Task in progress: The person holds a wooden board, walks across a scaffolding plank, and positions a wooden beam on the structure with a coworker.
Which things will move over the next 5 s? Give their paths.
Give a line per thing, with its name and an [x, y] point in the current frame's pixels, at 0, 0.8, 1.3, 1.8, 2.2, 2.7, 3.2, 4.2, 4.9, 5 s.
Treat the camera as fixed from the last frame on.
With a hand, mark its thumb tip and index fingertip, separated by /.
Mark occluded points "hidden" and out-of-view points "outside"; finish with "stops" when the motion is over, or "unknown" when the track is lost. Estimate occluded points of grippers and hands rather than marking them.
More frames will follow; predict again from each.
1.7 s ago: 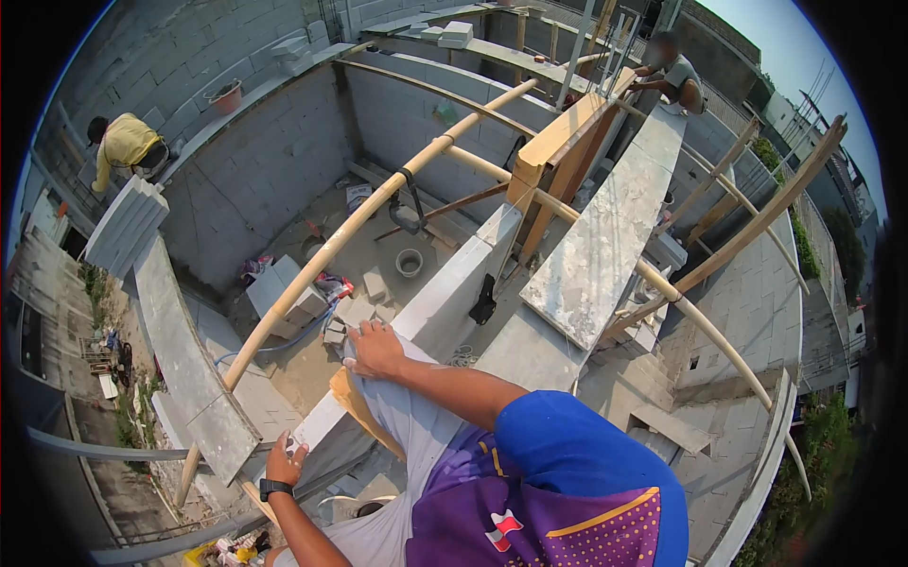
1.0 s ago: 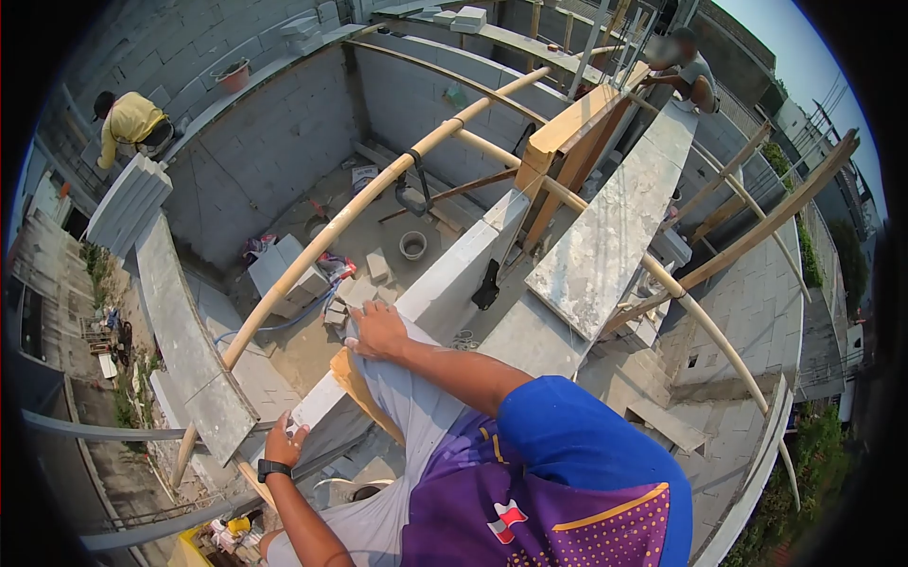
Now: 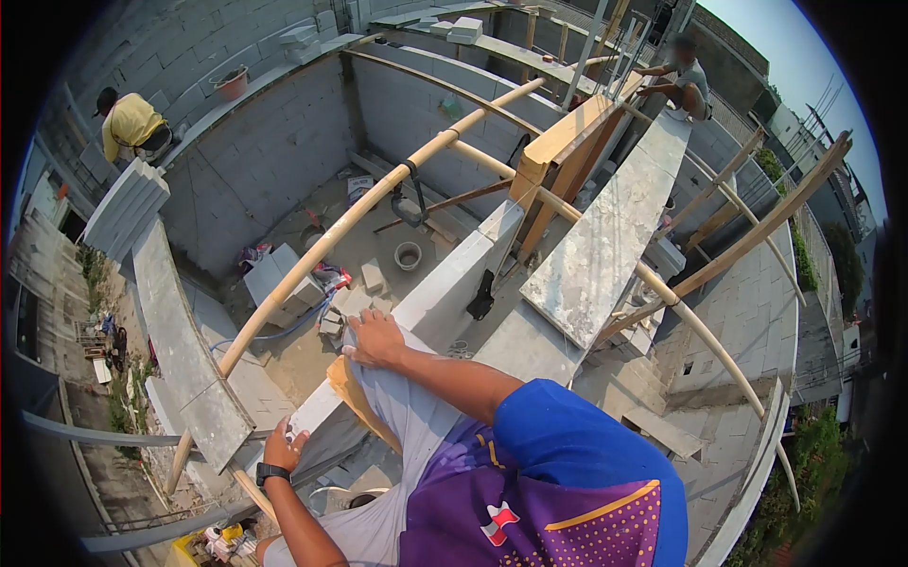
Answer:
short light-brown wooden board: [357, 400] [357, 400] [357, 400] [357, 400] [357, 400] [362, 420] [359, 401] [355, 397] stops
left hand: [307, 435]/[287, 417] [305, 433]/[285, 414] [298, 431]/[277, 412] [286, 441]/[263, 422] [277, 442]/[254, 425] [267, 437]/[247, 422] [276, 428]/[257, 408] [283, 428]/[267, 411] stops

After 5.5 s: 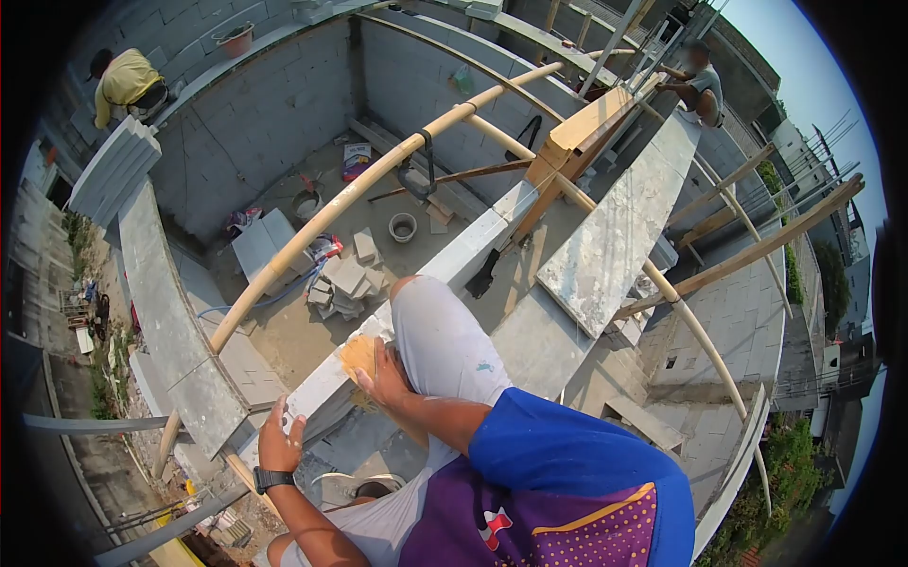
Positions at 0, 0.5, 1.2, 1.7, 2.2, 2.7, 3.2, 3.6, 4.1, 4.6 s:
short light-brown wooden board: [370, 378] [372, 378] [371, 378] [370, 379] [371, 380] [373, 379] [371, 377] [374, 378] [385, 390] [392, 394]
left hand: [300, 420]/[282, 398] [300, 418]/[282, 396] [305, 417]/[285, 393] [305, 415]/[285, 392] [304, 415]/[286, 392] [307, 417]/[290, 394] [309, 407]/[293, 383] [316, 410]/[302, 386] [319, 404]/[307, 381] [345, 386]/[330, 363]
right hand: [360, 373]/[381, 338] [360, 373]/[381, 338] [359, 372]/[380, 337] [358, 373]/[379, 338] [359, 372]/[379, 338] [358, 372]/[379, 336] [358, 372]/[379, 337] [359, 372]/[379, 337] [361, 374]/[384, 337] [431, 293]/[453, 260]

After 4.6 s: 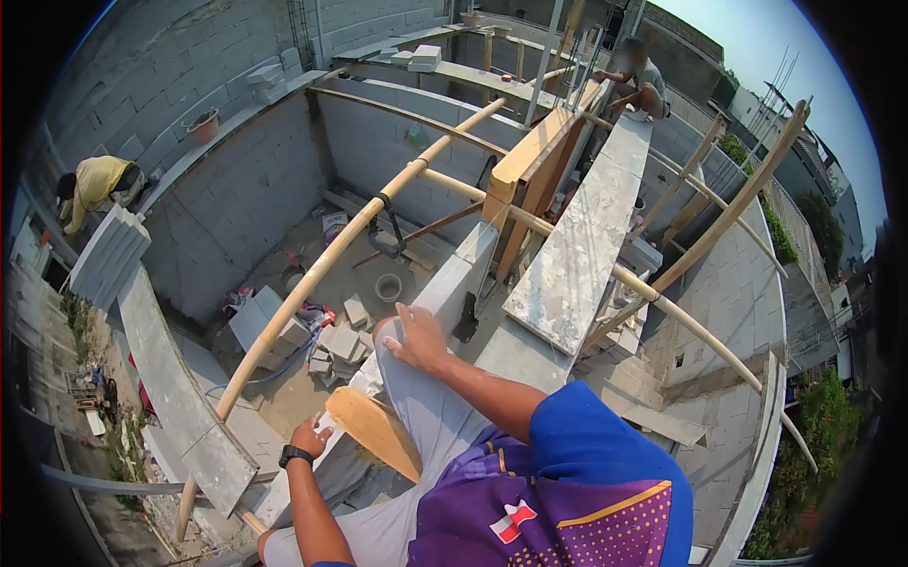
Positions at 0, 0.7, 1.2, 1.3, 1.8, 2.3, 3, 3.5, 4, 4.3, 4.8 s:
left hand: [331, 431]/[317, 413] [351, 443]/[331, 425] [341, 448]/[319, 433] [339, 446]/[318, 432] [340, 442]/[319, 427] [338, 449]/[318, 436] stops
right hand: [385, 337]/[400, 306] [376, 370]/[387, 338] [489, 283]/[507, 287] [534, 257]/[543, 272] [417, 325]/[425, 306] [391, 387]/[397, 352] stops

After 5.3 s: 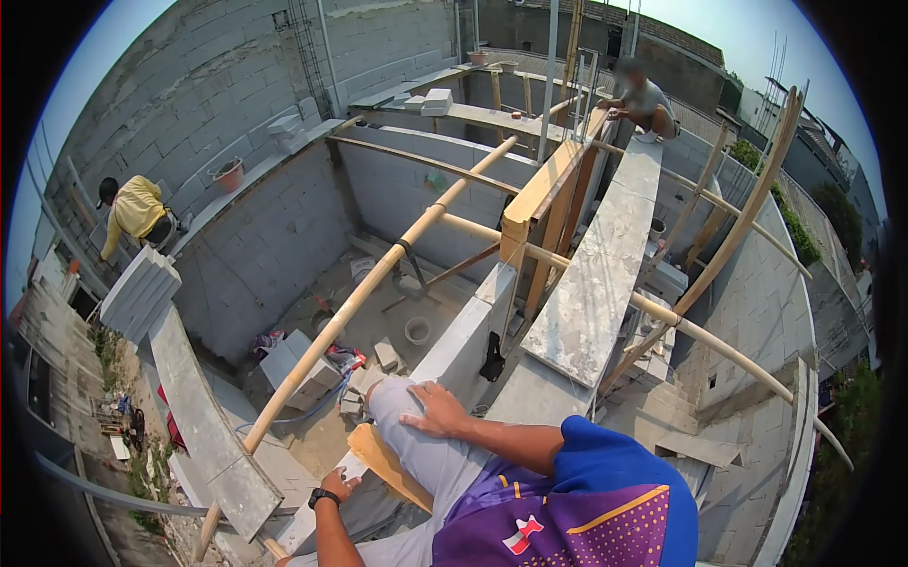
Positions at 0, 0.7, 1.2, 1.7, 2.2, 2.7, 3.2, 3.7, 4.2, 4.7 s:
right hand: [404, 418]/[412, 388] [408, 402]/[418, 372] [528, 223]/[548, 220] [550, 230]/[556, 235] [507, 282]/[525, 270] [520, 240]/[543, 219] [551, 210]/[578, 188] [409, 419]/[413, 383] [400, 428]/[405, 391] [400, 427]/[406, 390]

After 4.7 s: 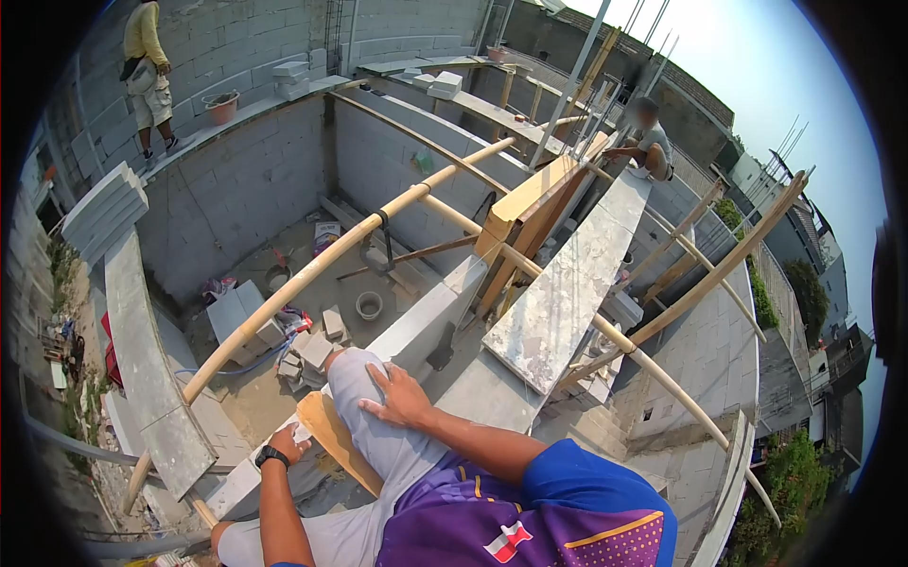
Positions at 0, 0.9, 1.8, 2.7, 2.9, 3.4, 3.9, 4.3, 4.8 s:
short light-brown wooden board: [336, 441] [340, 433] [378, 393] stops
left hand: [309, 446]/[294, 423] [344, 417]/[303, 398] [315, 373]/[293, 375] [439, 282]/[407, 288] [509, 236]/[479, 239] [585, 164]/[562, 169] [584, 143]/[563, 146] [595, 173]/[573, 180] [615, 141]/[598, 149]
right hand: [363, 402]/[374, 364] [370, 393]/[385, 351] [540, 394]/[546, 405] [690, 415]/[681, 431] [710, 368]/[703, 380] [721, 215]/[717, 225] [696, 196]/[694, 209] [659, 77]/[656, 75] [675, 109]/[677, 111]

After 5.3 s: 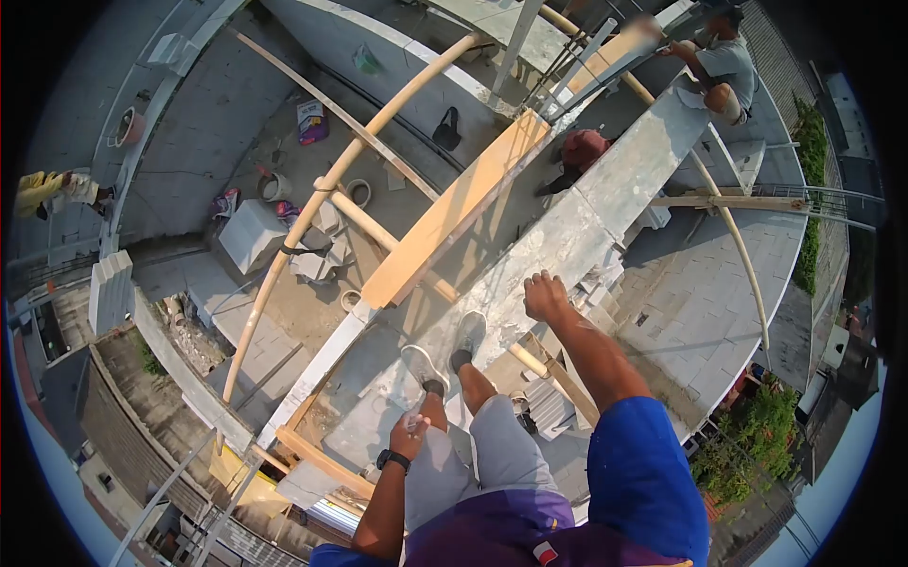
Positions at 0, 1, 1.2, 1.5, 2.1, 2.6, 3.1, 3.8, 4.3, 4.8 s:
left hand: [427, 422]/[416, 412] [431, 381]/[416, 376] [395, 294]/[370, 284] [391, 284]/[373, 267] [395, 394]/[389, 385] [384, 364]/[373, 357] [360, 155]/[343, 162] unknown
right hand: [529, 301]/[532, 284] [534, 189]/[544, 179] [585, 253]/[589, 253] [572, 285]/[577, 283] [495, 362]/[504, 350] [640, 167]/[636, 164] unknown

